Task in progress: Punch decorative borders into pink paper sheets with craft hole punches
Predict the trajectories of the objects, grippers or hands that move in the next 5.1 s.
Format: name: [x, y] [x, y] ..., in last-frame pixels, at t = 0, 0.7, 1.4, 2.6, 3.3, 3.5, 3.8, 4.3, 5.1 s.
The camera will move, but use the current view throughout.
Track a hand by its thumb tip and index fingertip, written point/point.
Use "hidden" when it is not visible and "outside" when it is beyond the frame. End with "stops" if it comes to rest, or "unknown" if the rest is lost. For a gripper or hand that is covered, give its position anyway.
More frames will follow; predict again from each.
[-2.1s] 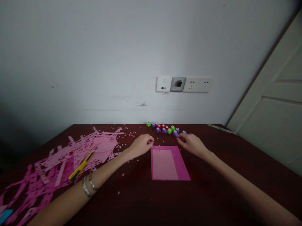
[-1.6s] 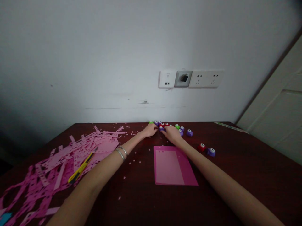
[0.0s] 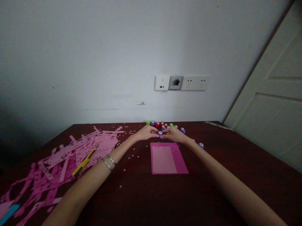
purple craft punch: [160, 134] [161, 143] stops
left hand: [159, 137]/[160, 135] [160, 146]/[159, 144] [156, 148]/[154, 146] [154, 148]/[154, 149] [153, 146]/[152, 147] stops
right hand: [161, 137]/[163, 140] [163, 145]/[163, 147] [167, 147]/[168, 147] [170, 149]/[168, 149] [168, 145]/[165, 147] [168, 145]/[165, 147] [168, 145]/[165, 147] [168, 145]/[165, 147] [167, 143]/[165, 145]

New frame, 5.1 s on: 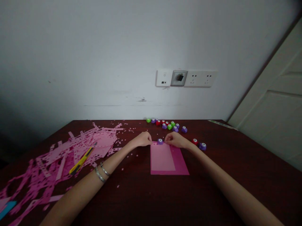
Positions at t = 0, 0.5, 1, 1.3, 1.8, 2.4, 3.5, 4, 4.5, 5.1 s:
left hand: [151, 143]/[151, 145] [152, 143]/[151, 145] [152, 142]/[151, 145] [151, 143]/[150, 144] [152, 141]/[151, 143] [151, 139]/[150, 141] [161, 141]/[159, 142] [160, 141]/[157, 142] [152, 146]/[150, 146] [152, 145]/[151, 145]
right hand: [167, 142]/[165, 143] [167, 142]/[165, 143] [166, 141]/[165, 142] [166, 141]/[165, 142] [166, 140]/[165, 142] [166, 139]/[165, 140] [163, 142]/[161, 143] [163, 142]/[160, 142] [168, 143]/[167, 144] [167, 144]/[170, 147]

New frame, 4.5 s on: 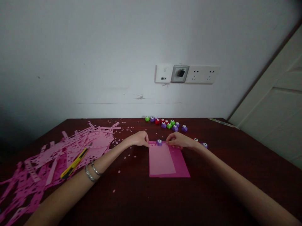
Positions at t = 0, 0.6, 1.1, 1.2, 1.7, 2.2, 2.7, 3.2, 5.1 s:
left hand: [150, 147]/[148, 146] [151, 145]/[149, 146] [151, 144]/[149, 145] [151, 144]/[149, 145] [151, 143]/[149, 145] [152, 143]/[150, 144] [152, 135]/[149, 138] [158, 140]/[153, 143] [157, 142]/[156, 144]
right hand: [167, 144]/[166, 144] [166, 144]/[169, 147] [166, 143]/[170, 147] [166, 143]/[170, 147] [166, 143]/[170, 146] [165, 142]/[169, 145] [165, 137]/[170, 142] [161, 140]/[168, 147] [160, 143]/[165, 144]

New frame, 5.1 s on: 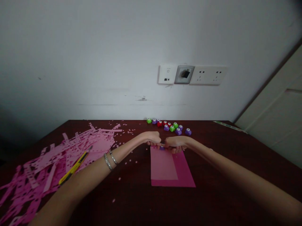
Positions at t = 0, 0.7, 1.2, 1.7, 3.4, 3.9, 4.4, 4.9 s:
left hand: [160, 147]/[158, 149] [169, 176]/[163, 154] [170, 177]/[164, 156] [170, 170]/[163, 155] [162, 147]/[160, 153] [162, 142]/[156, 147] [168, 173]/[163, 155] [168, 173]/[164, 155]
right hand: [162, 147]/[168, 149] [166, 148]/[163, 143] [166, 147]/[162, 145] [165, 147]/[163, 143] [161, 153]/[165, 154] [166, 145]/[170, 147] [166, 148]/[162, 146] [166, 148]/[162, 145]

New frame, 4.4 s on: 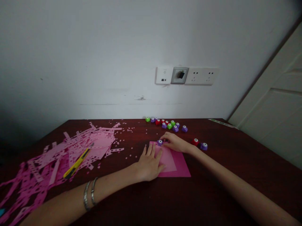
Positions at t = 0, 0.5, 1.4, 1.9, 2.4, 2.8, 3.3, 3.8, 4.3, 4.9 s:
purple craft punch: [160, 143] [160, 143] [161, 143] [160, 144] [160, 144] [160, 144] [159, 142] [160, 142] [164, 137] [186, 145]
left hand: [166, 165]/[161, 150] [166, 166]/[162, 150] [163, 144]/[158, 146] [158, 147]/[158, 144] [159, 146]/[158, 145] [162, 146]/[154, 143] [155, 141]/[152, 140] [168, 175]/[165, 156] [167, 176]/[165, 157] [165, 177]/[169, 163]
right hand: [164, 143]/[160, 142] [164, 143]/[160, 141] [159, 141]/[167, 146] [160, 144]/[165, 146] [159, 144]/[165, 146] [160, 141]/[168, 148] [163, 141]/[164, 139] [163, 143]/[159, 141] [165, 138]/[164, 137] [188, 147]/[185, 144]

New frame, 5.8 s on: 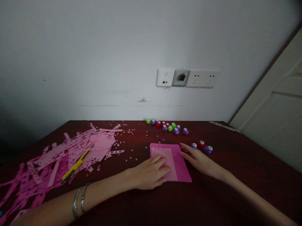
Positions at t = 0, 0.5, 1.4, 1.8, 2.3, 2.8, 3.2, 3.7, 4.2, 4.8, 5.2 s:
purple craft punch: [165, 128] [165, 128] [165, 128] [164, 128] [164, 128] [162, 125] [161, 131] [161, 133] [162, 134] [163, 142] [163, 144]
left hand: [167, 181]/[171, 169] [167, 182]/[171, 170] [159, 130]/[161, 131] [161, 129]/[163, 131] [163, 131]/[162, 130] [162, 129]/[162, 126] [163, 135]/[161, 129] [164, 137]/[162, 134] [161, 139]/[163, 134] [162, 145]/[162, 143] [162, 147]/[162, 144]
right hand: [181, 152]/[178, 143] [177, 147]/[174, 139] [167, 130]/[167, 128] [167, 129]/[167, 129] [166, 130]/[166, 128] [165, 128]/[165, 126] [163, 135]/[158, 133] [163, 137]/[158, 136] [164, 137]/[160, 135] [166, 145]/[163, 142] [166, 147]/[163, 143]

